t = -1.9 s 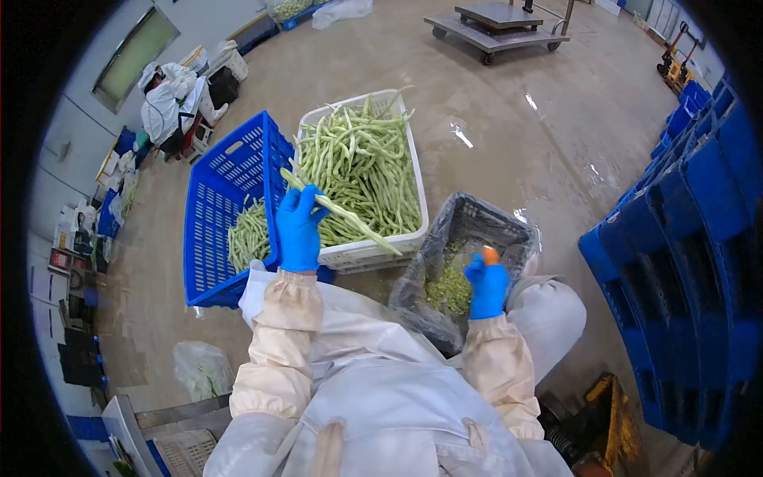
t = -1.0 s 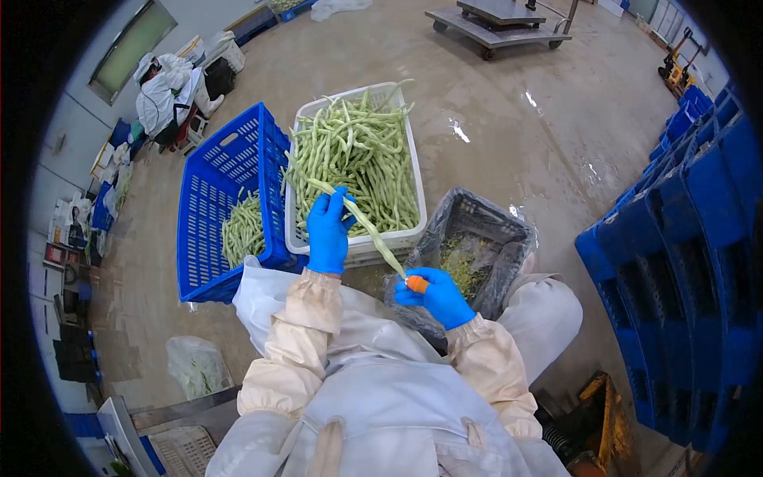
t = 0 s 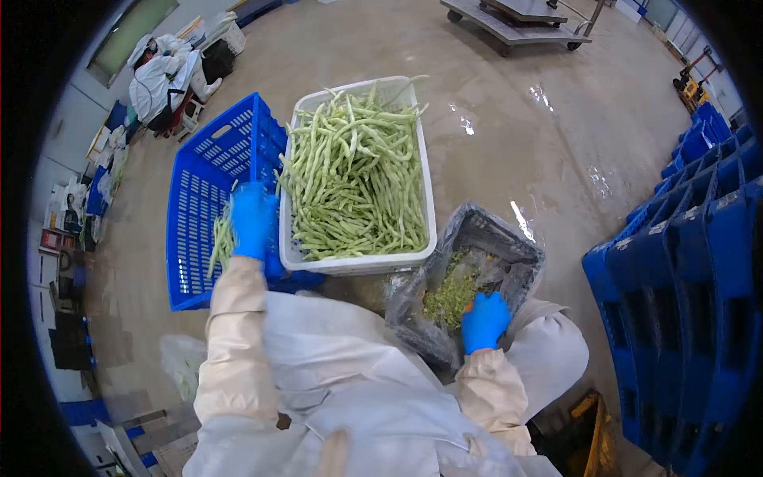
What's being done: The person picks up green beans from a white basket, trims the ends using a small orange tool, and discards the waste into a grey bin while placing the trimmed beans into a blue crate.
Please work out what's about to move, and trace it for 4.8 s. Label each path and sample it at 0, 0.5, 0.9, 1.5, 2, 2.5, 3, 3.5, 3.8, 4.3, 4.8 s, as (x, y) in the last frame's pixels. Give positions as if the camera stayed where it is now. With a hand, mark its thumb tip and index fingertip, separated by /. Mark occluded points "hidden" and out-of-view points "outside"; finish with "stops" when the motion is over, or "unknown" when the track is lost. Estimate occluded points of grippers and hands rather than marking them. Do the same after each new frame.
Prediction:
small orange trimming tool: (469, 306) (454, 292) (453, 302) (450, 317) (493, 301) (431, 324) (428, 333) (489, 295) (463, 292) (462, 292) (449, 317)
green bean: hidden hidden (430, 271) (426, 300) (389, 289) (378, 287) (391, 284) (192, 211) hidden hidden hidden
green bean: hidden hidden hidden hidden hidden hidden hidden hidden hidden (390, 190) (432, 298)
left hand: (274, 199)/(265, 188) (415, 187)/(408, 183) (414, 276)/(423, 266) (407, 304)/(413, 297) (373, 259)/(373, 251) (361, 250)/(363, 242) (388, 267)/(387, 255) (206, 220)/(197, 210) (379, 202)/(375, 198) (395, 198)/(390, 195) (410, 299)/(430, 291)
right hand: (478, 307)/(481, 305) (454, 289)/(458, 280) (451, 292)/(448, 280) (444, 312)/(434, 307) (489, 298)/(480, 295) (430, 320)/(429, 306) (429, 326)/(427, 316) (490, 293)/(492, 288) (464, 290)/(469, 281) (461, 288)/(465, 279) (446, 309)/(440, 298)

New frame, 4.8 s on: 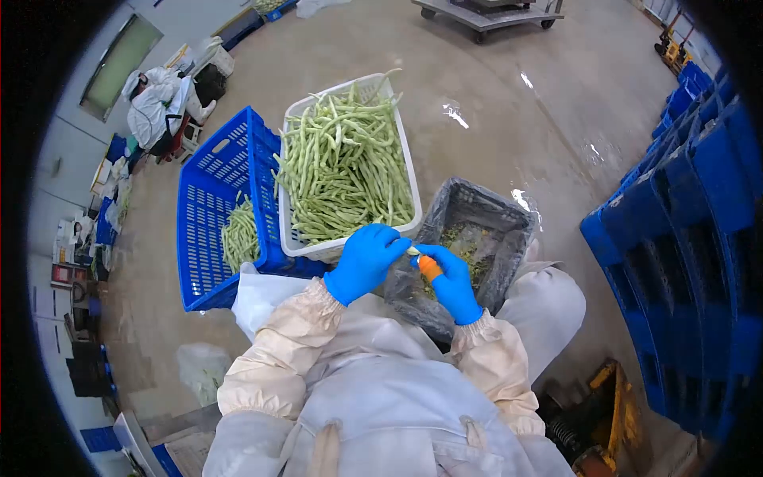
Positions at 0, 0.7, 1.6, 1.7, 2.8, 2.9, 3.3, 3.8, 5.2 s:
small orange trimming tool: (429, 267) (513, 252) (408, 283) (411, 280) (434, 256) (435, 256) (423, 257) (428, 266) (406, 281)
green bean: (410, 250) (336, 239) hidden hidden hidden hidden hidden hidden hidden
green bean: hidden hidden hidden hidden hidden (377, 186) (379, 237) (380, 258) (401, 220)
left hand: (391, 255)/(406, 243) (306, 220)/(312, 213) (395, 272)/(404, 263) (399, 271)/(405, 266) (390, 200)/(387, 199) (375, 196)/(374, 194) (357, 243)/(356, 235) (359, 264)/(359, 253) (399, 227)/(405, 218)
right hand: (424, 260)/(418, 251) (502, 245)/(498, 244) (408, 277)/(410, 272) (410, 275)/(411, 270) (432, 253)/(435, 249) (432, 253)/(433, 249) (422, 247)/(421, 239) (423, 260)/(417, 259) (403, 280)/(406, 277)

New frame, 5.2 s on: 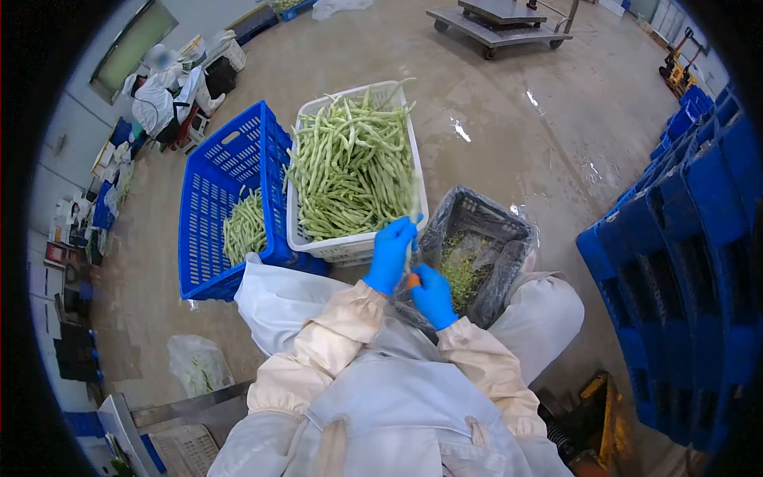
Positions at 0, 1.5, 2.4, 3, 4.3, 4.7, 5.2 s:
small orange trimming tool: (412, 280) (441, 251) (465, 261) (429, 270) (412, 272) (492, 246) (442, 275)
green bean: hidden (401, 213) (406, 255) (361, 233) (384, 259) (344, 243) hidden
left hand: (412, 226)/(417, 219) (387, 212)/(391, 202) (391, 242)/(395, 240) (333, 215)/(341, 205) (388, 244)/(398, 241) (326, 252)/(332, 246) (379, 192)/(378, 189)
right hand: (410, 278)/(413, 276) (439, 244)/(444, 232) (459, 257)/(452, 253) (427, 265)/(426, 250) (410, 269)/(408, 262) (484, 240)/(483, 235) (447, 272)/(457, 269)

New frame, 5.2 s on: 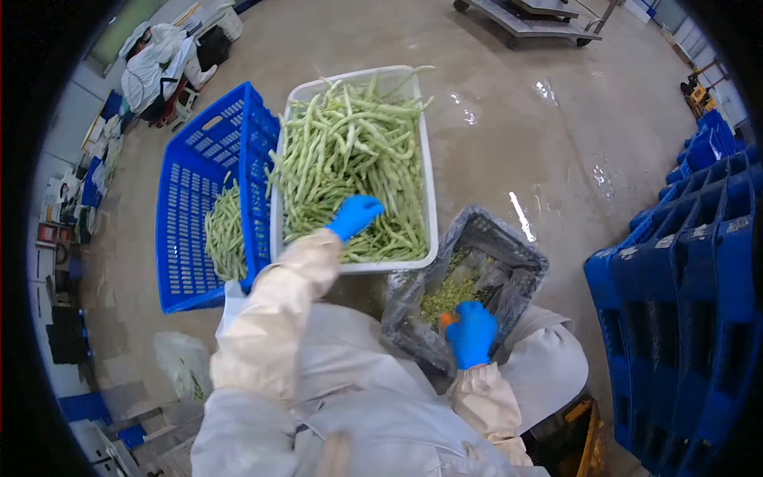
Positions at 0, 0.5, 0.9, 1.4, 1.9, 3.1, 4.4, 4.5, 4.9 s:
small orange trimming tool: (447, 321) (431, 326) (430, 331) (450, 320) (430, 351) (420, 348) (446, 316) (443, 316) (449, 308)
green bean: hidden hidden (414, 196) (403, 291) (378, 323) (371, 278) hidden hidden hidden
left hand: (379, 209)/(379, 203) (415, 183)/(414, 187) (410, 173)/(415, 176) (372, 296)/(377, 279) (347, 315)/(356, 302) (354, 261)/(378, 240) (387, 173)/(388, 176) (393, 166)/(393, 171) (379, 260)/(384, 255)
right hand: (453, 318)/(465, 315) (429, 324)/(435, 310) (431, 325)/(438, 321) (453, 312)/(453, 293) (424, 349)/(417, 343) (413, 345)/(399, 337) (446, 313)/(453, 308) (441, 312)/(447, 307) (446, 305)/(448, 296)

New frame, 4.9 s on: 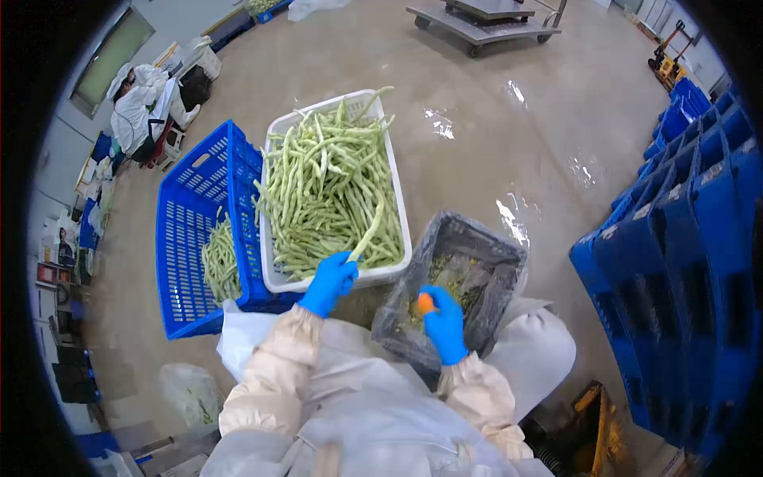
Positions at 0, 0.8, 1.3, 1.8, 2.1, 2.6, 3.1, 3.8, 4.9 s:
small orange trimming tool: (426, 303) (425, 339) (414, 341) (406, 335) (402, 339) (416, 317) (436, 310) (423, 304) (424, 327)
green bean: (367, 235) (368, 318) (391, 307) (346, 284) (342, 285) (388, 286) hidden hidden hidden
green bean: hidden hidden hidden hidden hidden hidden hidden (357, 217) (395, 313)
left hand: (356, 266)/(361, 261) (362, 324)/(362, 311) (378, 324)/(381, 313) (320, 266)/(335, 247) (321, 265)/(336, 247) (371, 299)/(371, 287) (310, 225)/(309, 217) (348, 233)/(347, 224) (385, 320)/(389, 309)
right hand: (422, 300)/(423, 292) (417, 333)/(403, 328) (405, 336)/(395, 337) (400, 334)/(387, 326) (397, 339)/(386, 334) (413, 315)/(410, 311) (438, 311)/(444, 308) (423, 300)/(426, 290) (420, 321)/(411, 318)

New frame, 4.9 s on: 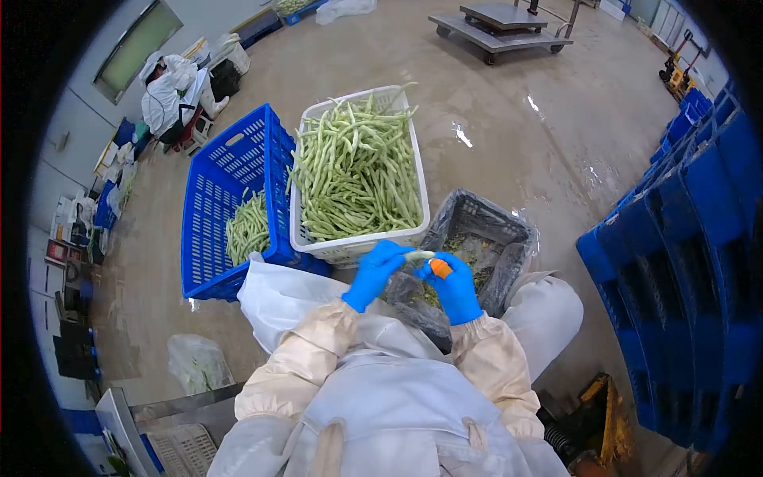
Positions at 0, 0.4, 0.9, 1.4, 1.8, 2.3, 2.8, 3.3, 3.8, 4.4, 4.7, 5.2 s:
small orange trimming tool: (440, 267) (457, 265) (415, 284) (416, 277) (458, 261) (437, 255) (441, 261) (439, 269) (425, 276) (400, 292) (472, 255) (441, 260)
green bean: (414, 255) (377, 239) (376, 230) (414, 232) (220, 203) hidden hidden hidden hidden hidden hidden hidden
green bean: hidden hidden hidden hidden hidden (379, 176) (400, 242) (410, 250) (377, 223) (426, 232) (241, 191) hidden
left hand: (404, 262)/(409, 253) (367, 215)/(377, 214) (357, 204)/(371, 199) (408, 243)/(408, 231) (273, 169)/(268, 166) (387, 178)/(383, 175) (399, 247)/(410, 236) (402, 263)/(408, 249) (363, 202)/(375, 188) (413, 242)/(416, 233) (244, 208)/(241, 198) (390, 205)/(386, 198)
right hand: (436, 261)/(428, 259) (453, 260)/(445, 257) (409, 281)/(399, 279) (413, 274)/(412, 269) (457, 258)/(461, 251) (437, 253)/(439, 246) (440, 252)/(437, 242) (433, 262)/(425, 262) (420, 270)/(411, 264) (398, 287)/(397, 282) (469, 255)/(467, 253) (440, 257)/(443, 246)

